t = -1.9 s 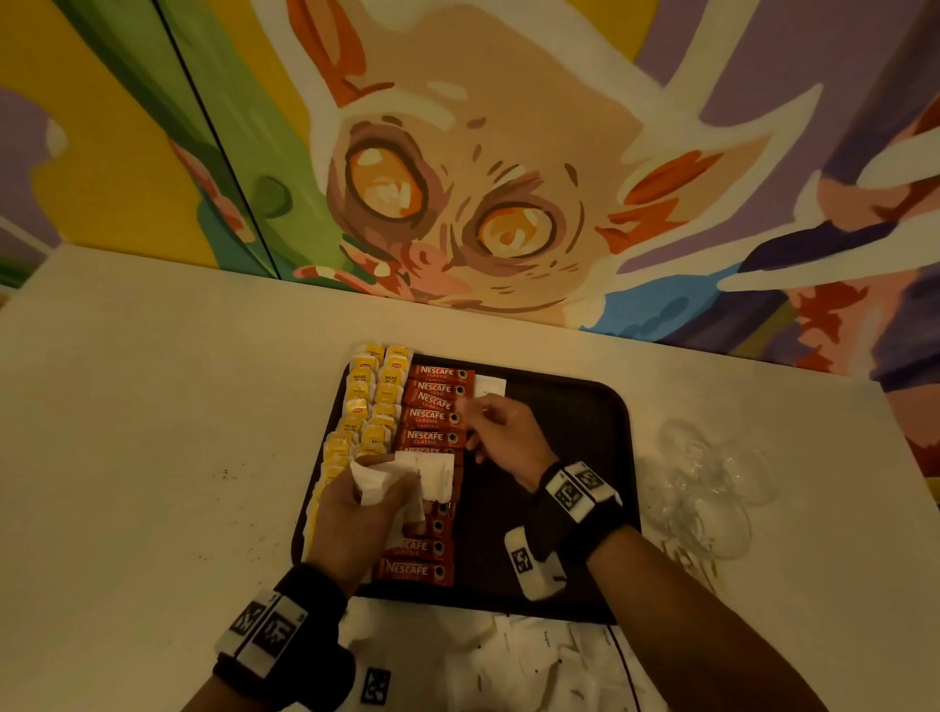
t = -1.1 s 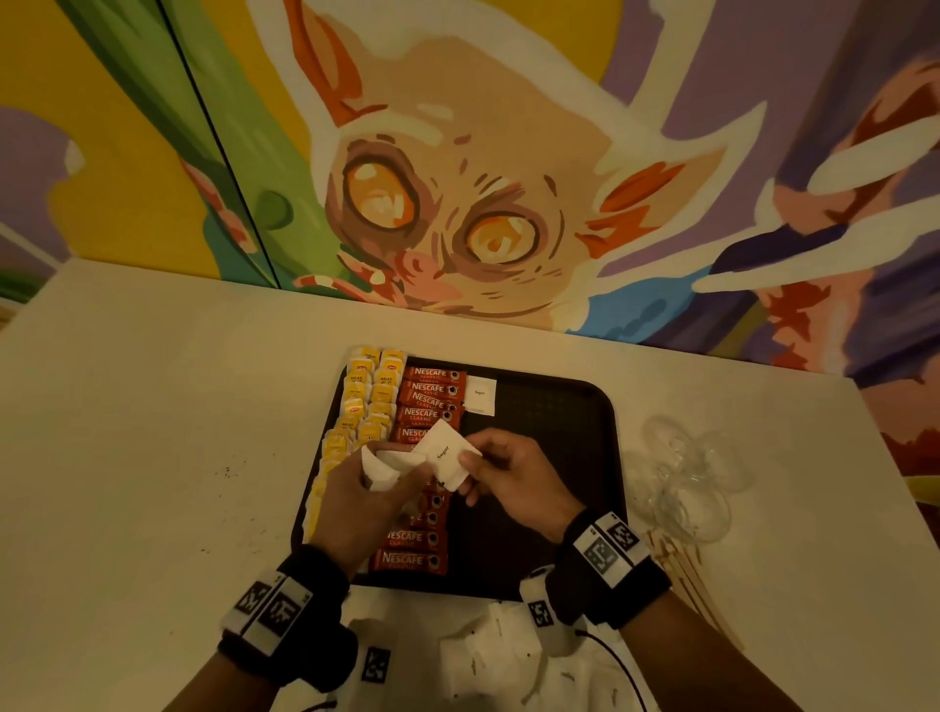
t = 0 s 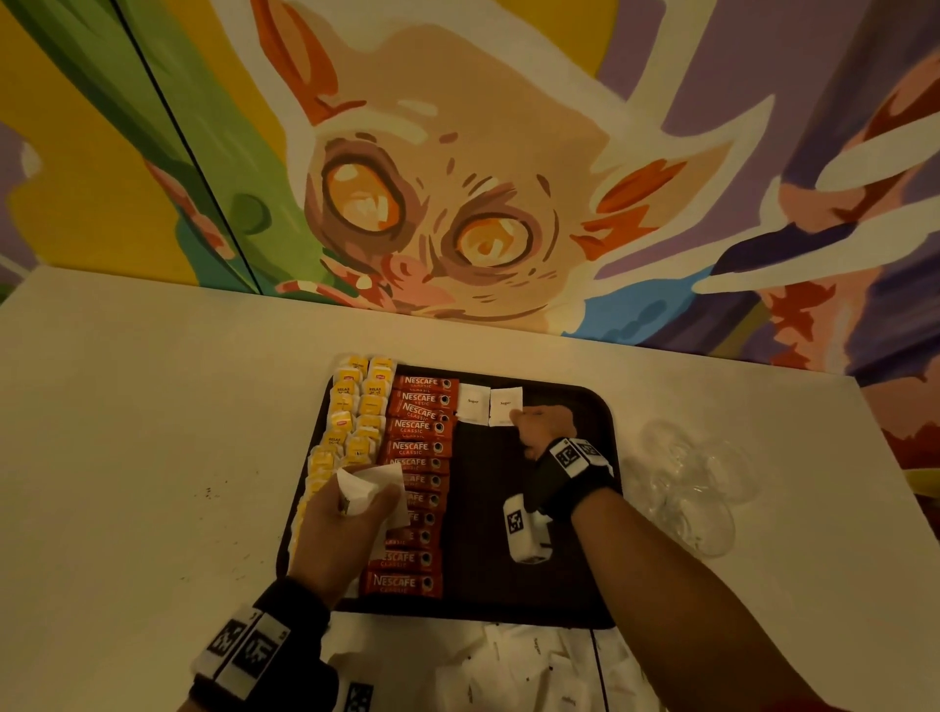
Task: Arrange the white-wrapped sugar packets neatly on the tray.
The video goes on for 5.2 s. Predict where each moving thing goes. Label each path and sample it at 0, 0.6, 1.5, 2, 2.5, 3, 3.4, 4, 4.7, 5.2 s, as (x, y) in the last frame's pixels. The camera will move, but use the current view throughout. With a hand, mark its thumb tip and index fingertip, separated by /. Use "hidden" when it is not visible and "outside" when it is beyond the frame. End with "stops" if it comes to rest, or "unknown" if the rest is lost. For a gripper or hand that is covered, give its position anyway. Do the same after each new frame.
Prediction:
white sugar packet: hidden hidden (422, 503) (431, 504) (475, 444) (470, 434) stops
white sugar packet: hidden hidden (366, 517) (361, 521) (349, 522) (337, 516) (342, 517) (368, 518) (429, 529) (432, 545)
white sugar packet: (374, 493) (378, 493) (382, 571) (383, 578) (375, 578) (362, 575) (364, 575) (374, 580) (385, 611) (390, 600)
left hand: (389, 485)/(380, 463) (392, 487)/(385, 465) (406, 510)/(405, 501) (401, 510)/(397, 501) (392, 511)/(388, 510) (378, 506)/(374, 502) (383, 507)/(378, 495) (399, 525)/(396, 511) (413, 558)/(414, 548) (419, 537)/(418, 541)
right hand: (513, 413)/(517, 411) (515, 414)/(519, 418) (427, 501)/(416, 493) (439, 515)/(432, 500) (485, 455)/(491, 452) (475, 447)/(486, 447) (478, 445)/(496, 448) (458, 437)/(463, 445) (442, 504)/(438, 502) (438, 528)/(438, 509)

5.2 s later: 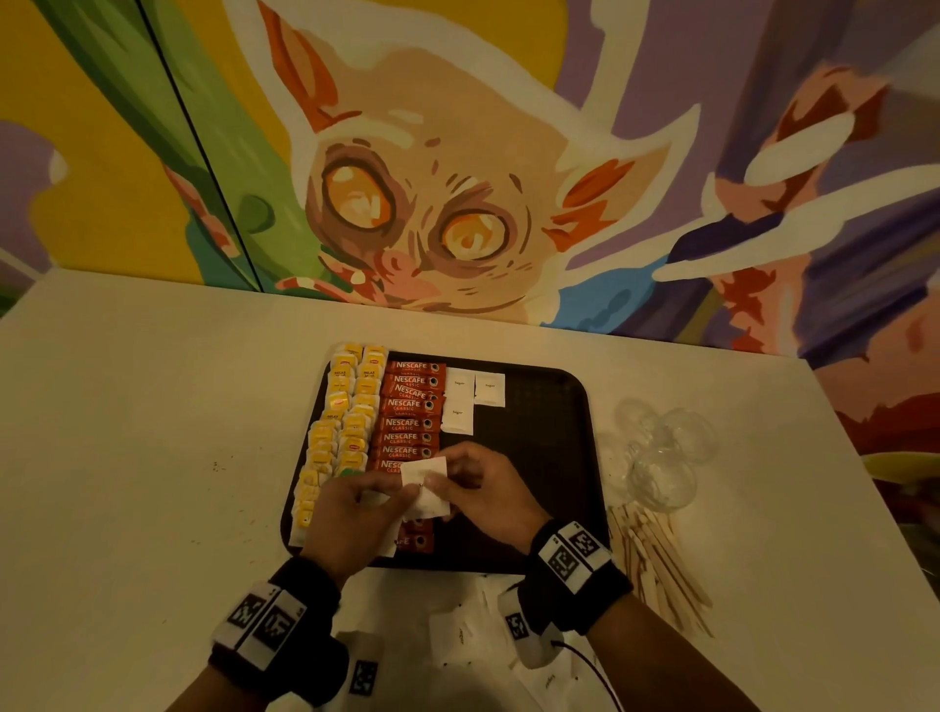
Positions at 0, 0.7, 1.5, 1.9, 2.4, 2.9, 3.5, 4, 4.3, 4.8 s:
white sugar packet: (425, 487) (476, 430) (489, 417) stops
white sugar packet: (388, 539) (392, 522) (382, 528) (381, 527) (385, 503) (394, 501) (442, 453) (456, 447) stops
left hand: (412, 485)/(411, 488) (404, 479)/(404, 473) (395, 489)/(395, 484) (394, 485)/(395, 483) (379, 446)/(392, 430) (384, 481)/(396, 452) (390, 480)/(391, 472) (385, 503)/(391, 508) (388, 506)/(392, 510) (441, 593)/(446, 574)
right hand: (429, 478)/(429, 464) (484, 439)/(487, 427) (497, 422)/(506, 422) (497, 425)/(511, 423) (434, 435)/(438, 436) (405, 498)/(416, 477) (458, 466)/(457, 457) (464, 451)/(472, 456) (466, 455)/(480, 461) (497, 501)/(502, 501)

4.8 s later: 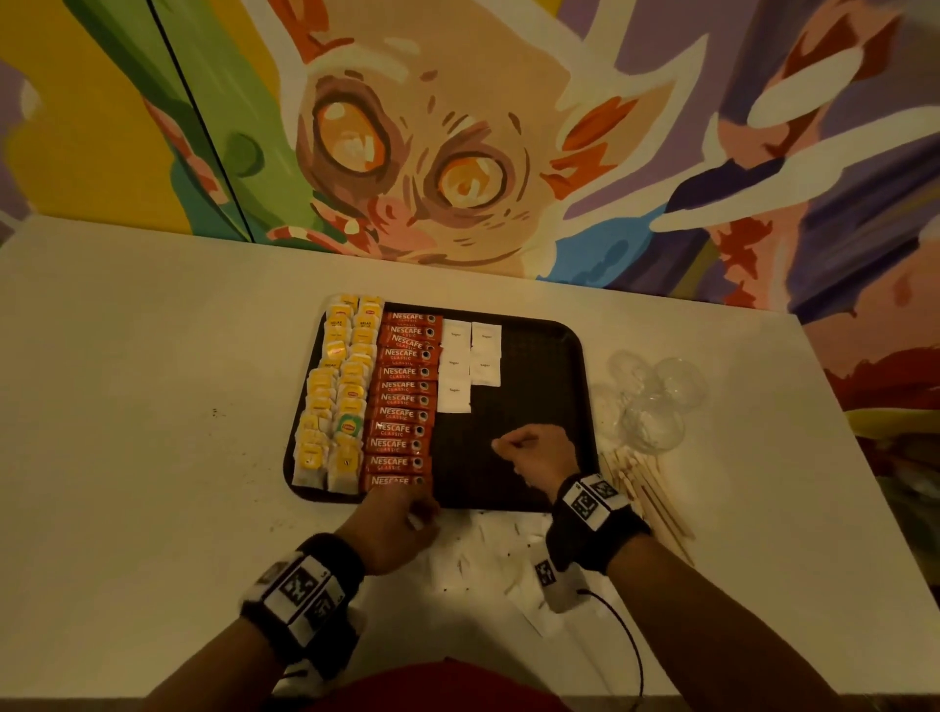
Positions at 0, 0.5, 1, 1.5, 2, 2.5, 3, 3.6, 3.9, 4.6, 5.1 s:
white sugar packet: hidden hidden hidden (515, 568) (477, 531) (458, 495) (488, 415) (486, 397) stops
white sugar packet: hidden hidden hidden hidden hidden hidden hidden hidden hidden (408, 458) (416, 430)
white sugar packet: hidden hidden (452, 547) (413, 537) (401, 491) (415, 470) (382, 479) (362, 471) (375, 464) (392, 480) (376, 445)
left hand: (441, 526)/(445, 509) (488, 591)/(473, 515) (460, 583)/(437, 514) (421, 562)/(405, 501) (444, 507)/(432, 501) (444, 467)/(445, 473) (406, 442)/(404, 443) (374, 433)/(388, 450) (388, 434)/(399, 442) (401, 447)/(407, 447) (400, 424)/(405, 420)
right hand: (494, 444)/(499, 444) (537, 582)/(568, 529) (503, 608)/(522, 557) (501, 578)/(500, 565) (488, 528)/(486, 518) (464, 494)/(460, 488) (497, 420)/(498, 406) (498, 400)/(504, 390) (495, 398)/(503, 392) (490, 397)/(501, 397) (415, 440)/(412, 433)

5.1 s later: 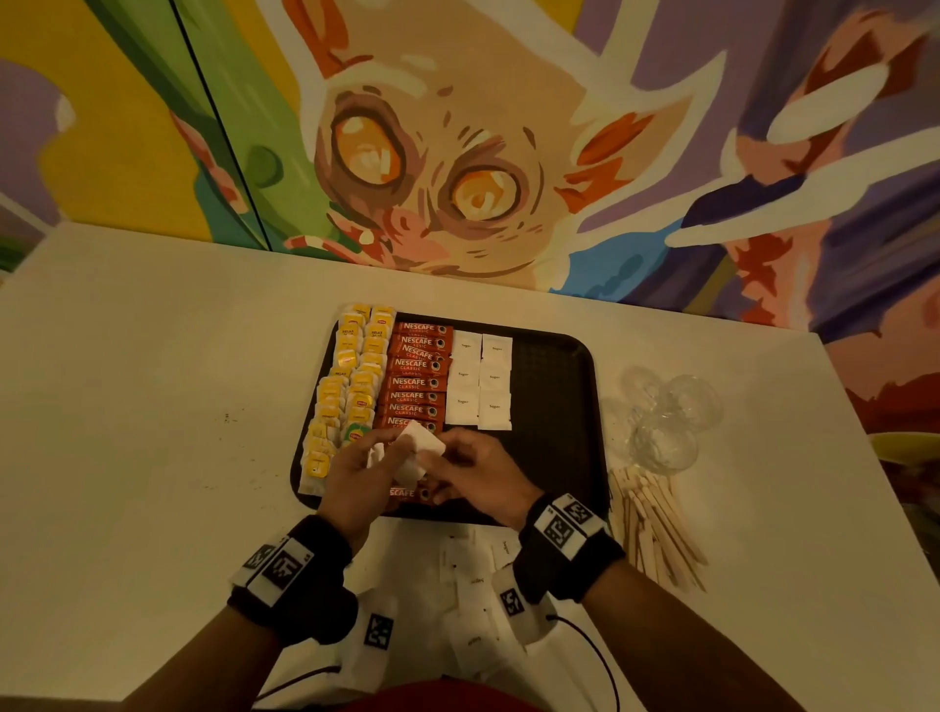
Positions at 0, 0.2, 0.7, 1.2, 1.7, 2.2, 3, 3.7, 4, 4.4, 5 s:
white sugar packet: (421, 442) (429, 450) (450, 436) (463, 438) stops
white sugar packet: hidden hidden hidden hidden hidden hidden (402, 471) (436, 462) (492, 439) stops
white sugar packet: (382, 457) (388, 460) (374, 461) (372, 466) (370, 465) (370, 458) (376, 479) (392, 470) (385, 465) (383, 468) (390, 483)
left hand: (406, 435)/(412, 432) (411, 442)/(417, 438) (403, 444)/(405, 447) (403, 449)/(403, 454) (402, 450)/(402, 452) (400, 436)/(398, 433) (383, 433)/(403, 433) (419, 456)/(414, 460) (414, 445)/(415, 450) (411, 446)/(411, 451) (390, 456)/(402, 440)
right hand: (421, 452)/(418, 445) (425, 459)/(424, 445) (455, 444)/(461, 437) (475, 438)/(482, 431) (464, 438)/(475, 433) (462, 434)/(471, 431) (416, 465)/(414, 456) (443, 469)/(438, 461) (496, 444)/(498, 435) (496, 442)/(510, 439) (491, 446)/(507, 457)

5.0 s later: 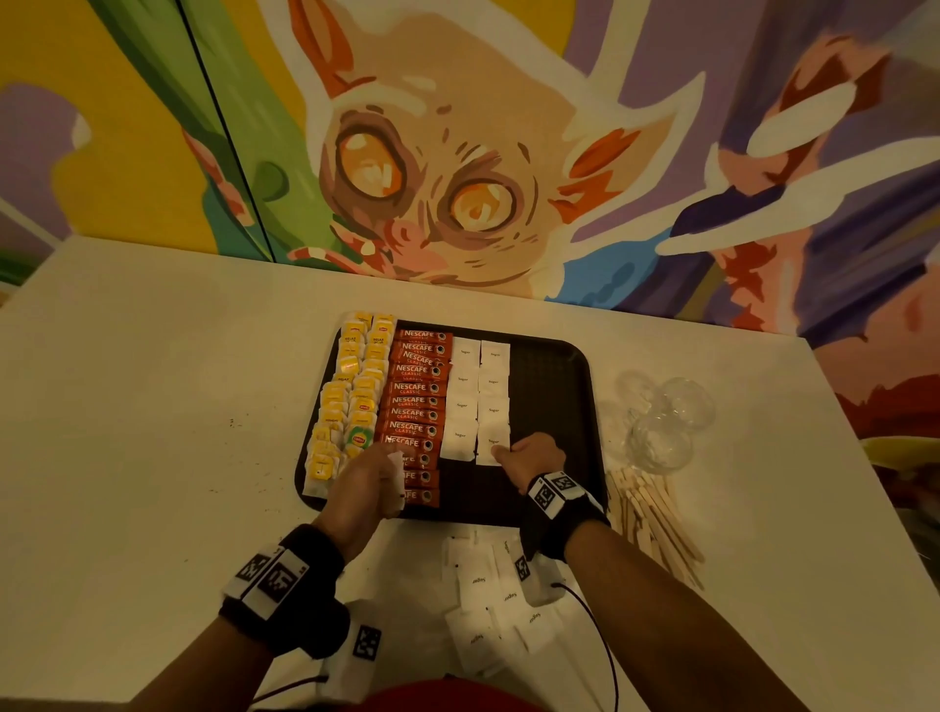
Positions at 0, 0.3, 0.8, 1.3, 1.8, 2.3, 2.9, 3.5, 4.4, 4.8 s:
white sugar packet: (394, 482) (407, 478) (424, 481) (464, 468) (455, 473) stops
white sugar packet: hidden hidden hidden hidden hidden hidden hidden (511, 564) (503, 569) (498, 548)
white sugar packet: hidden hidden hidden hidden hidden hidden hidden (474, 555) (458, 526) (458, 518)
left hand: (393, 455)/(405, 440) (399, 463)/(404, 442) (418, 475)/(410, 450) (415, 497)/(415, 485) (400, 508)/(401, 500) (421, 533)/(423, 525) (496, 584)/(470, 526) (485, 572)/(473, 549) (485, 535)/(494, 539) (477, 529)/(476, 517)
right hand: (490, 448)/(507, 460) (492, 442)/(507, 445) (431, 485)/(427, 476) (467, 470)/(482, 460) (454, 477)/(474, 474) (469, 482)/(486, 483) (510, 605)/(538, 553) (506, 606)/(531, 556) (494, 589)/(500, 573) (481, 556)/(488, 522)

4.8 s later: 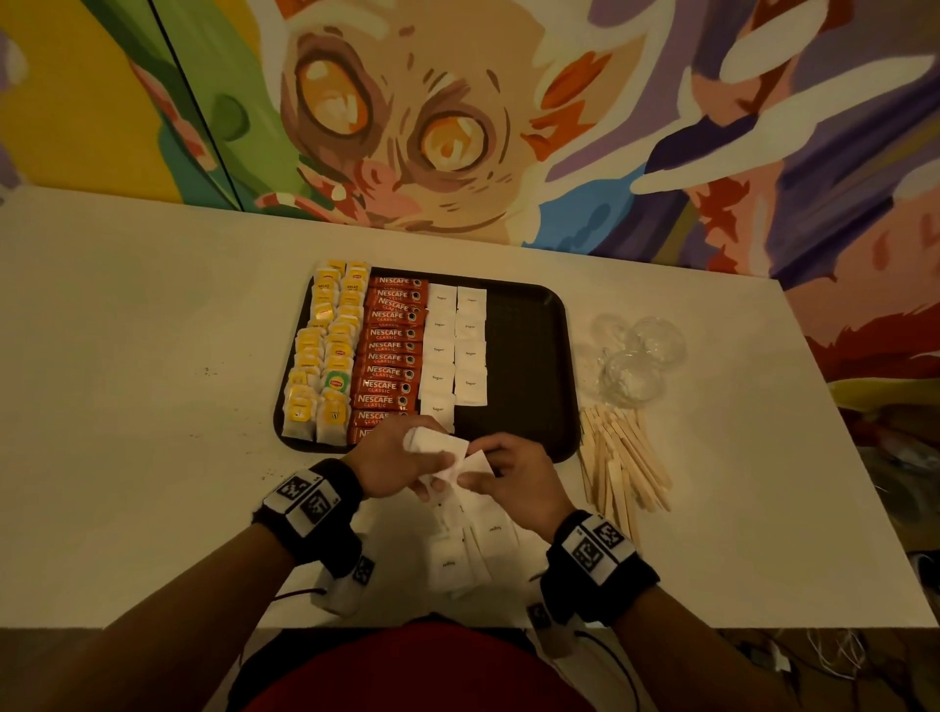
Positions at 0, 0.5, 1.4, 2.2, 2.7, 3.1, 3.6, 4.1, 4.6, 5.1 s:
white sugar packet: (473, 473) (451, 464) (444, 459) (475, 417) (470, 416) (470, 417) (466, 401) stops
white sugar packet: hidden hidden hidden hidden hidden hidden (388, 434) (400, 413) (420, 379) (467, 319)
white sugar packet: (435, 446) (415, 433) (410, 433) (393, 436) (379, 440) (377, 438) (380, 444) (372, 413) (358, 396) (357, 379)
left hand: (453, 455)/(452, 445) (437, 442)/(434, 424) (441, 445)/(437, 430) (407, 441)/(407, 417) (394, 443)/(392, 421) (395, 440)/(389, 419) (372, 398)/(390, 396) (389, 416)/(394, 387) (360, 390)/(365, 371) (362, 365)/(358, 352)
right hand: (458, 481)/(463, 450) (456, 454)/(457, 431) (450, 442)/(447, 422) (487, 415)/(493, 408) (474, 415)/(484, 410) (472, 413)/(487, 410) (398, 416)/(411, 412) (395, 421)/(422, 405) (422, 390)/(433, 381) (460, 310)/(464, 306)

